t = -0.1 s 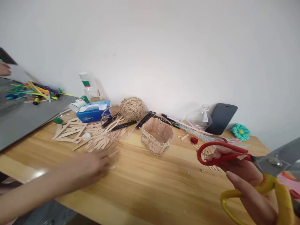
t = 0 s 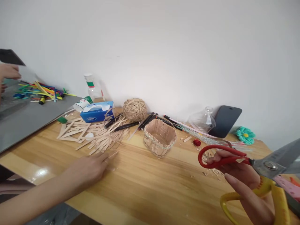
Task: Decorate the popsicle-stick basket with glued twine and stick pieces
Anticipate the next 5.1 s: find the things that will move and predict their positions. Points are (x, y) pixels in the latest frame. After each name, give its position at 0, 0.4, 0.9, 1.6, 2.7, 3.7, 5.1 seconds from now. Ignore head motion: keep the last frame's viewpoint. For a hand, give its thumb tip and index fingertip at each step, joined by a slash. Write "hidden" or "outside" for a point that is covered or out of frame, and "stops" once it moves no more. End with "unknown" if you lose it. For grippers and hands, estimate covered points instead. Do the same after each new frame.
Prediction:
red and yellow scissors: (262, 175) (241, 167) (217, 144) (204, 154) (202, 161) (205, 163) (215, 154)
wooden popsicle stick: (116, 165) (138, 152) (175, 131) (178, 132) (173, 138) (176, 138) (188, 128)
left hand: (102, 164)/(107, 168) (114, 140)/(119, 143) (178, 131)/(179, 125) (183, 137)/(182, 133) (181, 139)/(180, 137) (183, 139)/(182, 144) (159, 127)/(161, 128)
right hand: (222, 168)/(215, 155) (209, 164)/(205, 154) (198, 141)/(194, 141) (191, 154)/(191, 158) (187, 160)/(198, 164) (195, 166)/(193, 166) (213, 157)/(199, 155)

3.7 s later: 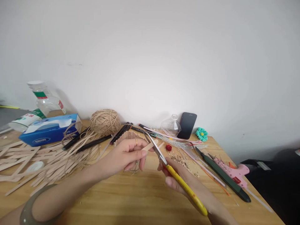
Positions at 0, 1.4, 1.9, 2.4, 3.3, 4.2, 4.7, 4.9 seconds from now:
red and yellow scissors: (171, 170) (179, 158) (182, 158) (185, 157) hidden (187, 163) (233, 145) (237, 146)
popsicle-stick basket: (130, 150) (131, 147) (128, 150) (128, 149) (128, 148) (134, 136) (139, 137) (137, 136)
wooden popsicle stick: (144, 149) (155, 138) (158, 141) (160, 144) (157, 164) stops
left hand: (150, 151)/(150, 155) (129, 139)/(132, 139) (130, 134)/(129, 143) (130, 133)/(126, 141) (131, 133)/(126, 142) (133, 132)/(133, 131) (137, 142)/(140, 140) (143, 150)/(149, 147)
right hand: (160, 178)/(162, 176) (175, 163)/(167, 162) unknown

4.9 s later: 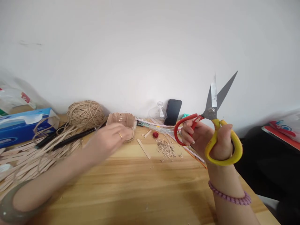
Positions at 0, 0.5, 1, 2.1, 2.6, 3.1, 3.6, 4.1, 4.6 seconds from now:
red and yellow scissors: (212, 121) (196, 125) (180, 128) (160, 146) (162, 147) (152, 153) (147, 158) (149, 160) (148, 160)
wooden popsicle stick: (143, 149) (140, 146) (149, 153) (137, 158) (139, 154) (125, 140) (123, 141) (124, 141) (126, 141)
left hand: (128, 138)/(135, 134) (145, 158)/(145, 158) (143, 156)/(147, 155) (138, 161)/(136, 163) (137, 156)/(140, 160) (130, 140)/(127, 141) (128, 139)/(128, 142) (127, 140)/(124, 153) (127, 141)/(124, 154)
right hand: (231, 121)/(189, 130) (208, 125)/(177, 133) (183, 131)/(167, 138) (139, 153)/(146, 150) (142, 151)/(147, 149) (143, 162)/(143, 158) (135, 169)/(141, 164) (136, 170)/(146, 163) (135, 168)/(145, 167)

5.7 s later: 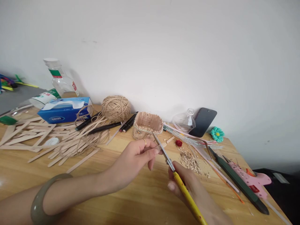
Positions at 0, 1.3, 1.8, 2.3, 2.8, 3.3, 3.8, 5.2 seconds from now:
red and yellow scissors: (176, 175) (176, 176) (192, 164) (194, 160) (203, 157) (225, 157) hidden (204, 150)
popsicle-stick basket: (148, 126) (148, 126) (148, 126) (152, 126) (167, 134) (176, 150) (173, 140) (156, 129)
wooden popsicle stick: (156, 149) (155, 152) (145, 160) (137, 167) stops
left hand: (159, 148)/(153, 163) (159, 152)/(157, 160) (153, 181)/(154, 187) (140, 134)/(144, 134) (146, 147)/(151, 146) (143, 150)/(147, 155) (148, 143)/(152, 147) (130, 130)/(129, 136)
right hand: (162, 180)/(172, 185) (160, 178)/(173, 184) (183, 169)/(185, 175) (186, 160)/(183, 167) (190, 155)/(185, 155) (205, 184)/(194, 146) unknown

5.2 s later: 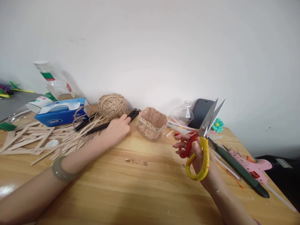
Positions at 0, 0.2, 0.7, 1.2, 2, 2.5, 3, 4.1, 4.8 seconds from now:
red and yellow scissors: (201, 140) (201, 140) (195, 146) (185, 159) (183, 156) (184, 151) (170, 165) stops
small wooden stick piece: hidden hidden (148, 142) (162, 159) (162, 163) (156, 145) (150, 136) (149, 138) (152, 138)
left hand: (128, 126)/(128, 133) (131, 125)/(132, 129) (147, 144)/(152, 139) (164, 163)/(161, 157) (162, 164)/(161, 162) (158, 146)/(156, 144) (153, 135)/(148, 133) (151, 137)/(151, 138) (154, 137)/(153, 139)
right hand: (192, 139)/(184, 138) (192, 139)/(184, 137) (176, 152)/(179, 148) (163, 164)/(168, 160) (164, 163)/(171, 158) (168, 153)/(175, 156) (160, 173)/(164, 173) (154, 171)/(167, 174) (160, 171)/(164, 173)

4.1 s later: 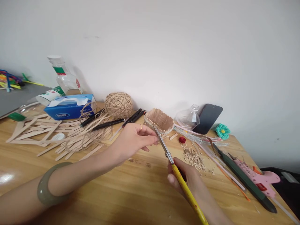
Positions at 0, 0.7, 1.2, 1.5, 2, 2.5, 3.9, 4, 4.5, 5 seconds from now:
red and yellow scissors: (175, 169) (176, 169) (175, 169) (176, 169) (176, 168) (177, 169) (199, 154) (202, 155) (210, 152) (207, 153)
small wooden stick piece: (157, 140) (160, 140) (160, 140) (161, 140) (160, 140) (160, 141) (157, 152) (150, 157) hidden hidden
left hand: (158, 139)/(159, 140) (162, 139)/(161, 142) (162, 138)/(162, 141) (162, 138)/(162, 141) (162, 139)/(161, 141) (161, 139)/(161, 142) (157, 153)/(156, 156) (149, 154)/(149, 158) (148, 150)/(149, 153) (150, 152)/(149, 157)
right hand: (161, 174)/(172, 178) (168, 175)/(169, 177) (167, 175)/(167, 176) (168, 174)/(171, 177) (165, 173)/(173, 179) (163, 173)/(176, 180) (193, 155)/(188, 170) (198, 155)/(191, 168) (205, 153)/(196, 169) (201, 152)/(193, 165)

